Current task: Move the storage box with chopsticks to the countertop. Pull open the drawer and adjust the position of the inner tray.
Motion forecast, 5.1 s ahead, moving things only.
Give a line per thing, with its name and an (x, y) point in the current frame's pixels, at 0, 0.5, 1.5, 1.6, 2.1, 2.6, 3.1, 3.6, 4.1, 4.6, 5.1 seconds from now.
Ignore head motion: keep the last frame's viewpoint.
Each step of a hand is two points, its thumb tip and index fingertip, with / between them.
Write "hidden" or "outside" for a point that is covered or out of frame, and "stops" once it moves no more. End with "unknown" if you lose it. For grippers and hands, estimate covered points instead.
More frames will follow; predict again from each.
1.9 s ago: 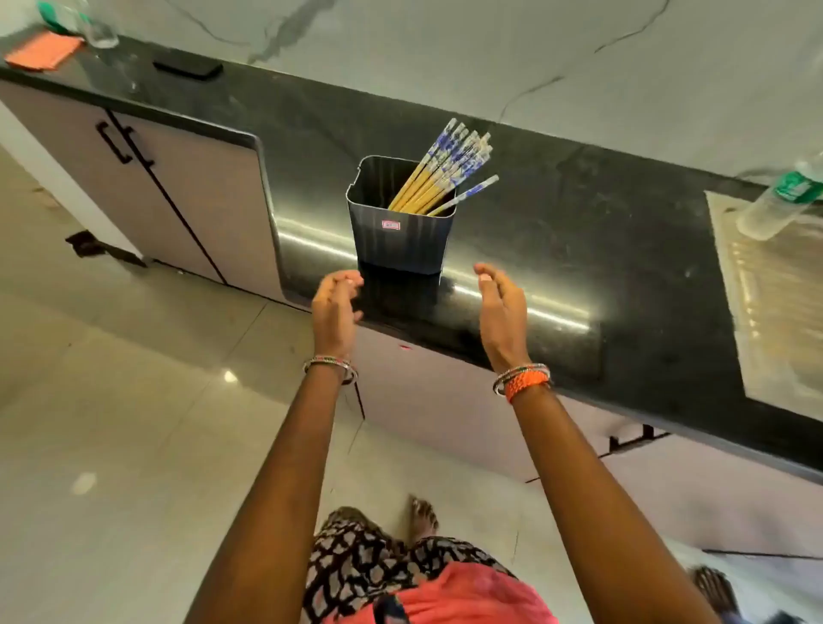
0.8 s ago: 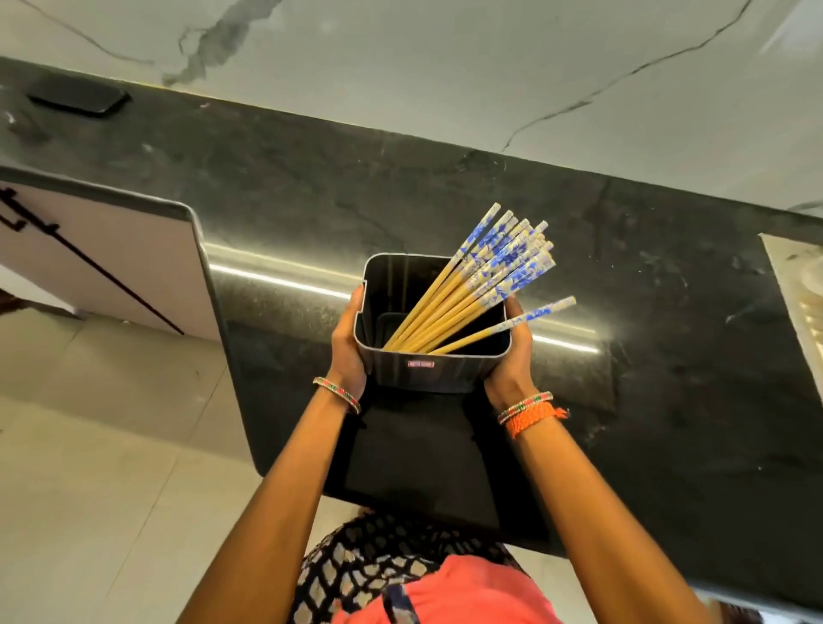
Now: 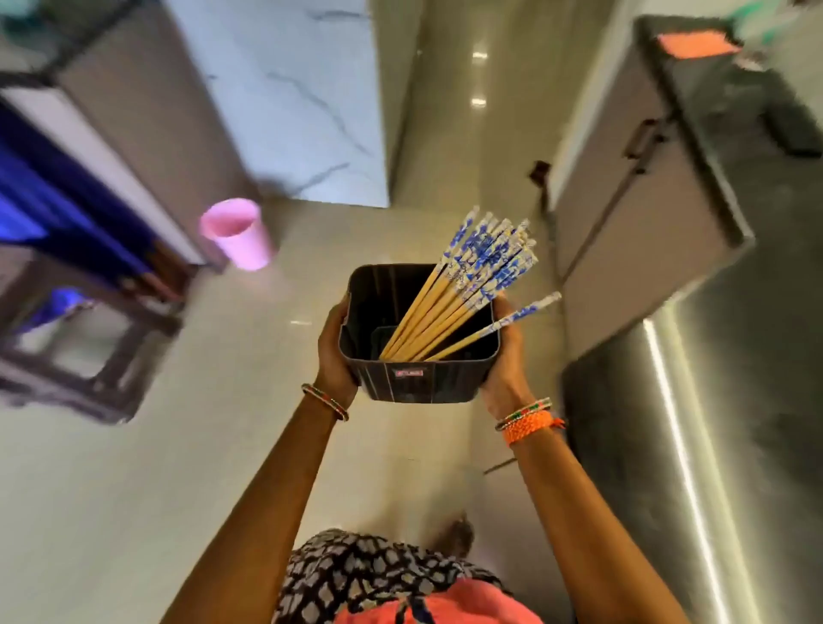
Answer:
black ribbed storage box: (419, 337) outside outside outside outside outside outside outside outside stops
left hand: (347, 303)/(384, 294) outside outside outside outside outside outside outside outside outside outside
right hand: (490, 296)/(454, 294) outside outside outside outside outside outside outside outside outside outside

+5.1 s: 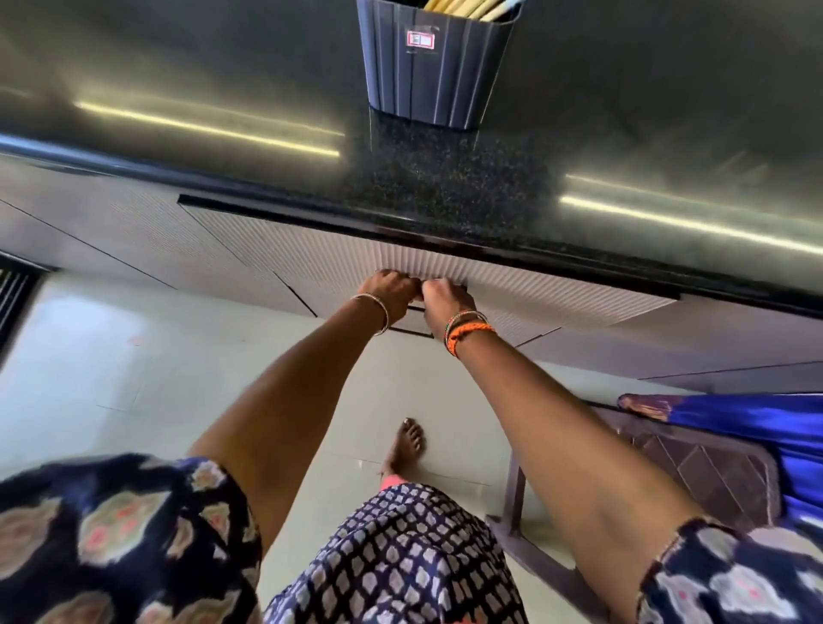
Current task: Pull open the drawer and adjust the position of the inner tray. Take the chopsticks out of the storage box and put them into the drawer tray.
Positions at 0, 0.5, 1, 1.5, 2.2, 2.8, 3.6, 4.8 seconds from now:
kitchen drawer with black handle: (422, 268) (411, 329) (393, 401) (389, 415) (411, 374) stops
white slotted plastic tray: hidden hidden (368, 474) (368, 474) (397, 283) (385, 490) (385, 515) hidden
left hand: (406, 289)/(417, 283) (376, 432)/(403, 415) (360, 596)/(373, 563) outside (338, 295)/(353, 274) (320, 491)/(333, 486) (329, 511)/(336, 471) (391, 42)/(429, 27)
right hand: (436, 301)/(430, 294) (411, 438)/(398, 416) (401, 590)/(392, 565) outside (437, 306)/(439, 293) (439, 508)/(423, 487) (411, 519)/(412, 483) outside

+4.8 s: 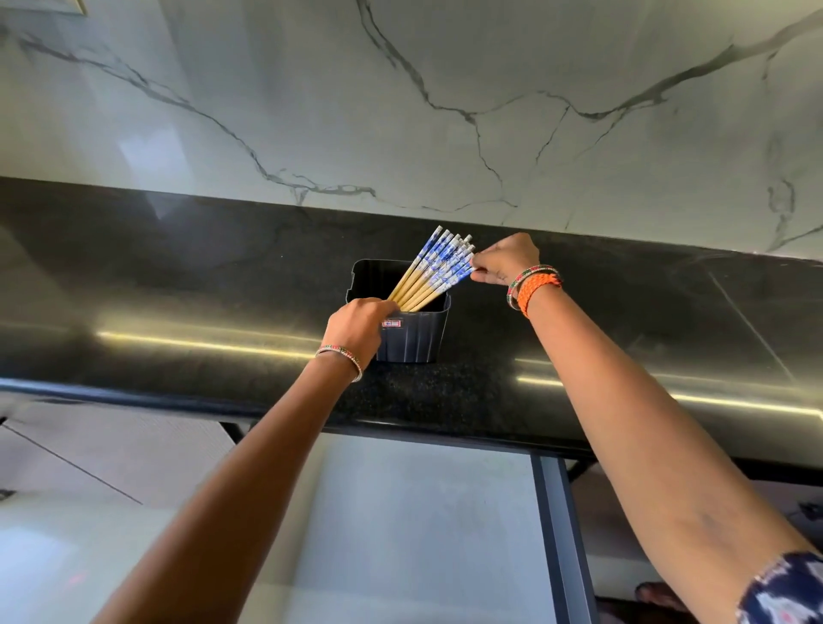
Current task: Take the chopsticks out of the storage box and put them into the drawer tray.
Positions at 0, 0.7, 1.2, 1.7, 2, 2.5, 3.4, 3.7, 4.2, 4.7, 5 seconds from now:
pair of blue-patterned wooden chopsticks: (442, 286) (481, 269) (474, 478) outside outside outside outside stops
pair of blue-patterned wooden chopsticks: hidden hidden hidden hidden hidden hidden hidden (445, 299) (459, 295) (477, 306) (416, 554)
left hand: (373, 316)/(396, 306) (408, 311)/(411, 265) (410, 472)/(386, 502) outside/(317, 609) outside outside (358, 329)/(379, 310) (373, 323)/(390, 317) (377, 323)/(399, 298) (463, 322)/(451, 274) (403, 550)/(380, 556)
right hand: (471, 265)/(476, 262) (554, 242)/(550, 239) (552, 472)/(539, 454) outside outside outside (490, 284)/(505, 278) (475, 272)/(481, 266) (507, 258)/(512, 256) (601, 291)/(616, 289) (459, 574)/(444, 559)

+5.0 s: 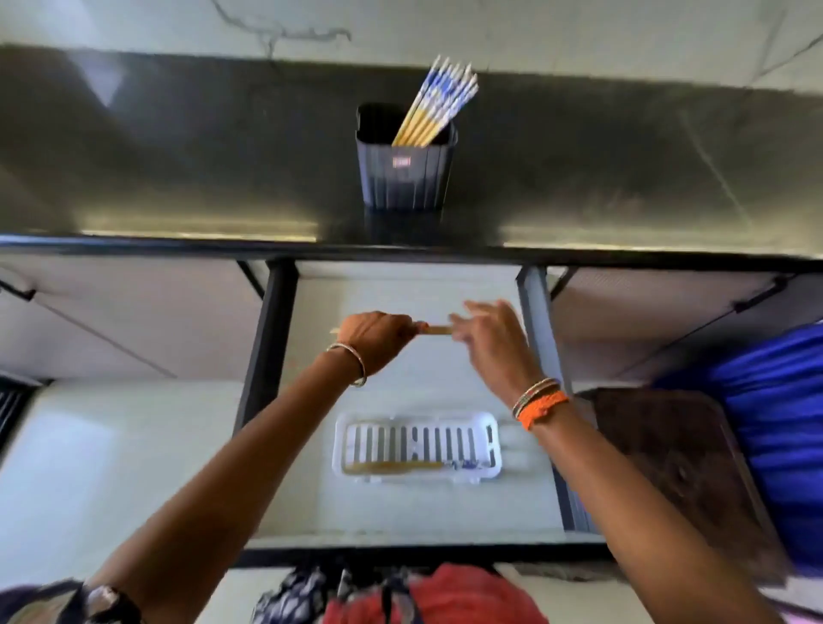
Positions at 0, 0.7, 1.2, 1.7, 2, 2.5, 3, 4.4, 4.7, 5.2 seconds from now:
pair of blue-patterned wooden chopsticks: (431, 331) (417, 440) (416, 446) (414, 449) (416, 451) (416, 451) hidden hidden hidden hidden
pair of blue-patterned wooden chopsticks: hidden hidden hidden hidden hidden (435, 130) (457, 106) (419, 428) (411, 432) (410, 426)
left hand: (421, 324)/(402, 336) (335, 425)/(332, 432) (336, 428)/(337, 443) (338, 432)/(340, 438) (345, 319)/(341, 309) (371, 151)/(384, 144) (379, 139)/(393, 112) (326, 437)/(340, 439) (334, 440)/(337, 448) (339, 302)/(337, 273)
right hand: (466, 331)/(453, 327) (445, 440)/(416, 428) (437, 438)/(422, 439) (434, 427)/(424, 433) (447, 275)/(437, 283) (463, 90)/(466, 105) (505, 47)/(500, 49) (427, 425)/(398, 414) (432, 422)/(396, 413) (419, 251)/(407, 252)

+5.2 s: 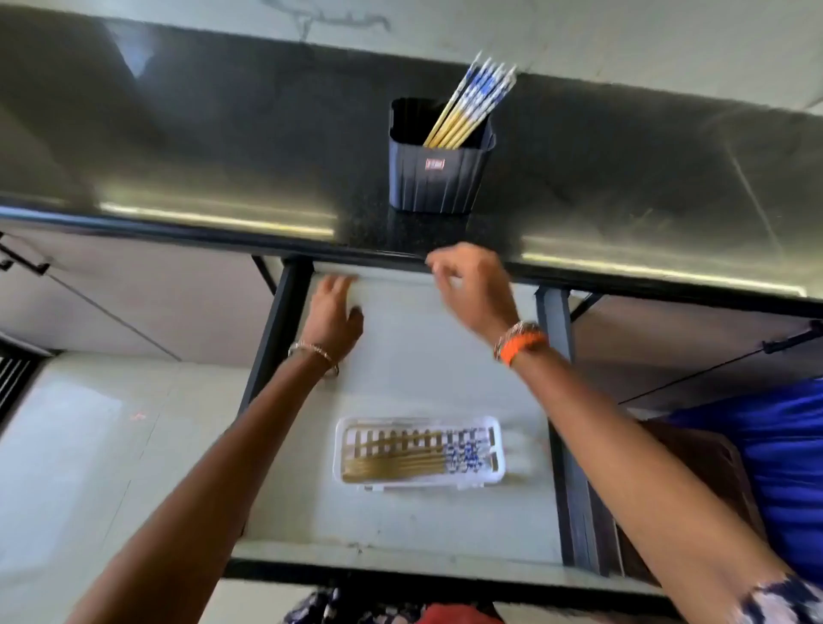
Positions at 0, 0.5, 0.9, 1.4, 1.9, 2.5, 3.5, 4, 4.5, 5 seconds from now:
pair of blue-patterned wooden chopsticks: hidden (470, 119) (465, 117) (523, 58) (439, 316) (426, 439) (411, 440) (410, 429) hidden hidden
pair of blue-patterned wooden chopsticks: hidden hidden hidden hidden hidden hidden hidden hidden (466, 118) (510, 92)
left hand: (352, 310)/(353, 278) (394, 159)/(398, 136) (396, 166)/(404, 144) (429, 137)/(440, 79) (409, 312)/(398, 334) (332, 421)/(330, 411) (336, 444)/(340, 436) (360, 261)/(369, 241) (398, 134)/(408, 133) (415, 117)/(427, 92)
right hand: (442, 265)/(429, 265) (507, 82)/(510, 84) (498, 80)/(508, 78) (630, 36)/(636, 17) (514, 301)/(505, 297) (460, 441)/(424, 423) (448, 441)/(411, 428) (486, 212)/(469, 209) (499, 76)/(499, 92) (586, 36)/(575, 37)

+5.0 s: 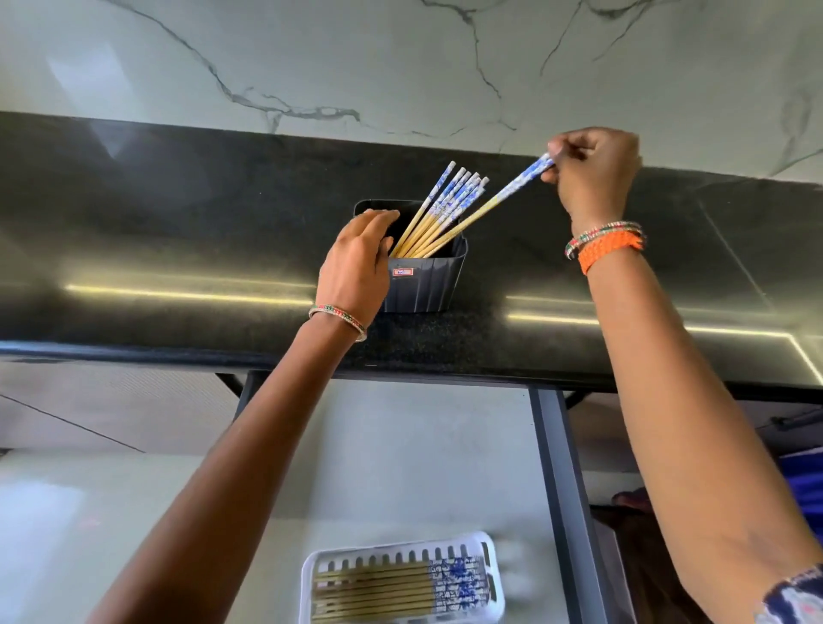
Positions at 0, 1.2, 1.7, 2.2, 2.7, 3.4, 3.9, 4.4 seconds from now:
pair of blue-patterned wooden chopsticks: (482, 211) (398, 567) (395, 563) (388, 604) hidden hidden hidden hidden
pair of blue-patterned wooden chopsticks: hidden hidden hidden hidden (442, 224) (493, 180) (418, 428) (401, 565)
left hand: (381, 236)/(393, 208) (309, 595)/(301, 572) (309, 596)/(310, 589) (306, 450)/(307, 422) (374, 269)/(379, 243) (415, 230)/(407, 177) (426, 434)/(403, 470) (380, 570)/(369, 569)
right hand: (558, 149)/(547, 149) (426, 561)/(405, 543) (443, 565)/(418, 558) (386, 460)/(380, 461) (472, 187)/(472, 207) (578, 124)/(571, 131) (463, 396)/(459, 384) (451, 575)/(427, 555)

